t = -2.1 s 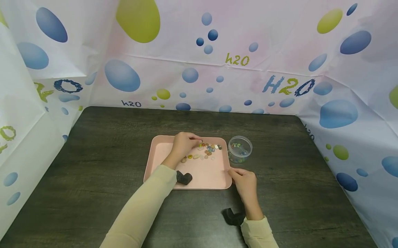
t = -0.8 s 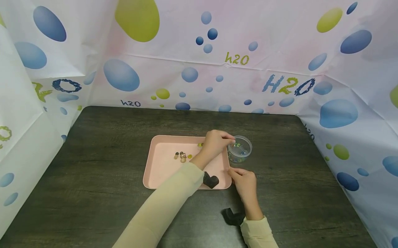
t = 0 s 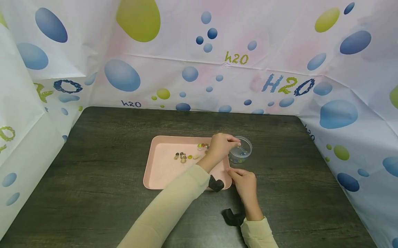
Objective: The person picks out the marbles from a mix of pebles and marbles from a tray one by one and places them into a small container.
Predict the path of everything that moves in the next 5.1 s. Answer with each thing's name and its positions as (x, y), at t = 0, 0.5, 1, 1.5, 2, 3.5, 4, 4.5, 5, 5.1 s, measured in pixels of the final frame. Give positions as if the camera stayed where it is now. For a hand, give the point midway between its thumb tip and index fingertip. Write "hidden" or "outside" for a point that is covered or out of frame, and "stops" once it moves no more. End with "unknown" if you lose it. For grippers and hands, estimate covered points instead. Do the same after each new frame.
yellow glass marble: (200, 146) (200, 146) (200, 146) (200, 146) (200, 146) (200, 145) (203, 144) (213, 138) (232, 140) (235, 141)
left hand: (241, 143) (240, 143) (234, 141) (219, 137) (204, 136) (201, 145) (204, 144) (215, 138) (232, 139) (235, 140)

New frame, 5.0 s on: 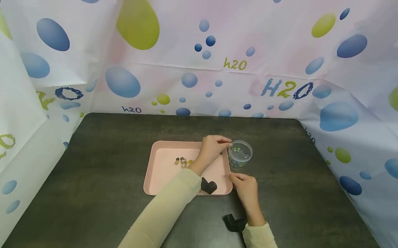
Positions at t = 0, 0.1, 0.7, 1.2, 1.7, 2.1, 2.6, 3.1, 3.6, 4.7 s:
left hand: (232, 143) (235, 144) (240, 147) (239, 146) (239, 146) (227, 144) (209, 143) (205, 146) (206, 149) (206, 153)

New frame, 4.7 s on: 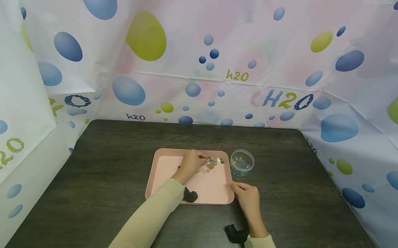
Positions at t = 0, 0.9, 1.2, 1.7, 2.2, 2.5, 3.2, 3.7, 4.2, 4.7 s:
reddish-brown glass marble: (206, 158) (215, 156) (221, 154) (233, 153) (243, 154) (244, 154) hidden hidden hidden hidden
left hand: (208, 160) (216, 156) (222, 154) (234, 153) (245, 154) (245, 154) (225, 151) (215, 151) (211, 154) (210, 156)

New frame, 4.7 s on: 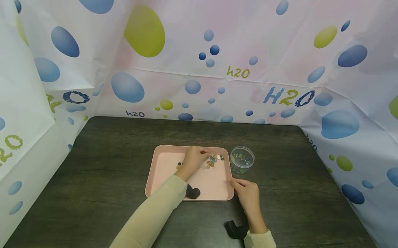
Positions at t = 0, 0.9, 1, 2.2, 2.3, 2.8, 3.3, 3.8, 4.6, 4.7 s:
clear swirled glass marble: (210, 156) (210, 157) (211, 157) (223, 150) (224, 150) (236, 149) (243, 152) (245, 154) hidden hidden
left hand: (210, 154) (212, 157) (212, 157) (223, 149) (225, 149) (237, 148) (245, 151) (248, 153) (239, 152) (237, 151)

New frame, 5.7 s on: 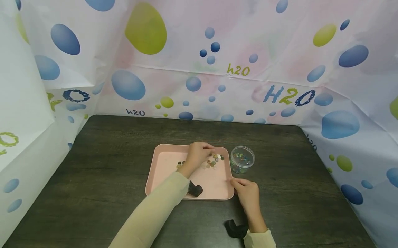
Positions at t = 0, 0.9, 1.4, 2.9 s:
blue glass marble: hidden (210, 156) (210, 157) (240, 152)
left hand: (215, 150) (212, 156) (212, 157) (241, 151)

